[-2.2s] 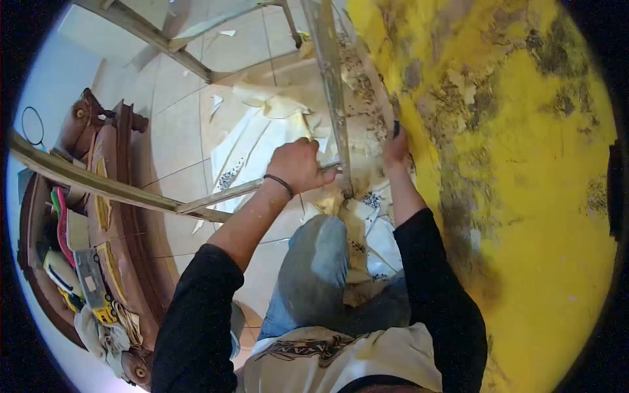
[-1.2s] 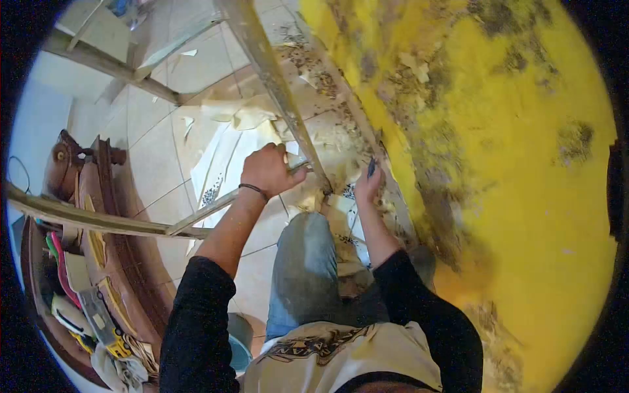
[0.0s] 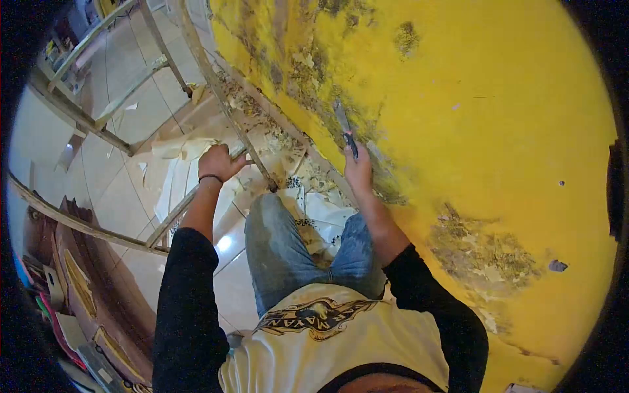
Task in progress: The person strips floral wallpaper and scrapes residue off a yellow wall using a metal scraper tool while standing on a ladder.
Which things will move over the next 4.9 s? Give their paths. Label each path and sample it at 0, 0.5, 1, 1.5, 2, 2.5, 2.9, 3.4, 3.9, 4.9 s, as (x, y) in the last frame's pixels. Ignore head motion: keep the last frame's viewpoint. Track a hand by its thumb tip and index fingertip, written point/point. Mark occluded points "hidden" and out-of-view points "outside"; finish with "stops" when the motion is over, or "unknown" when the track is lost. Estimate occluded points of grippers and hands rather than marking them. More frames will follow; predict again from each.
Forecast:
metal scraper with black handle: (346, 131) (348, 147) (329, 137) (314, 109) (331, 132) (316, 123) (303, 119) (300, 124) (288, 104) (282, 63)
right hand: (350, 152)/(351, 146) (347, 161)/(349, 155) (326, 148)/(330, 145) (314, 126)/(316, 125) (327, 146)/(329, 140) (313, 136)/(314, 133) (299, 130)/(303, 128) (293, 130)/(297, 127) (285, 114)/(291, 110) (277, 77)/(281, 73)

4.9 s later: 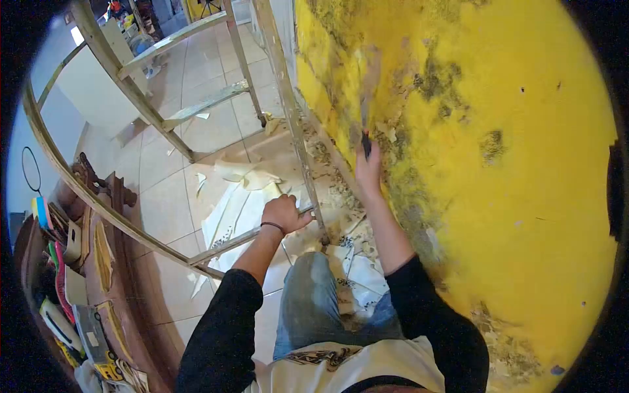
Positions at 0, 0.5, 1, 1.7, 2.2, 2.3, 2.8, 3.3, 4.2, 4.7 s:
metal scraper with black handle: (366, 131) (428, 254) (496, 231) hidden hidden hidden hidden hidden hidden hidden
right hand: (358, 145)/(362, 141) (428, 276)/(430, 267) (504, 266)/(506, 251) (360, 113)/(360, 108) (352, 71)/(354, 68) (351, 80)/(353, 79) (345, 85)/(348, 83) (339, 93)/(342, 90) (347, 136)/(352, 134) (361, 118)/(364, 115)

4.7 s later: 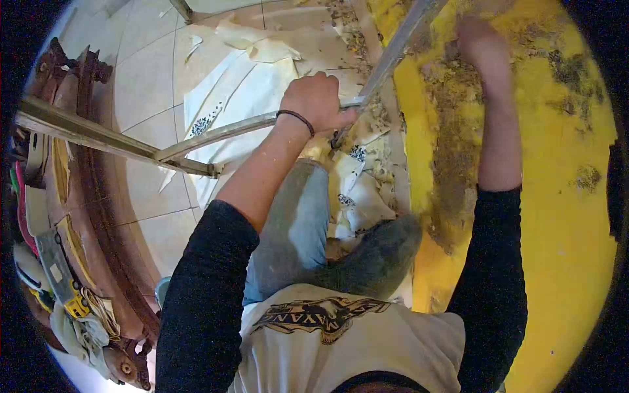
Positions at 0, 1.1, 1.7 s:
right hand: (465, 34)/(466, 33) (550, 147)/(553, 135) unknown

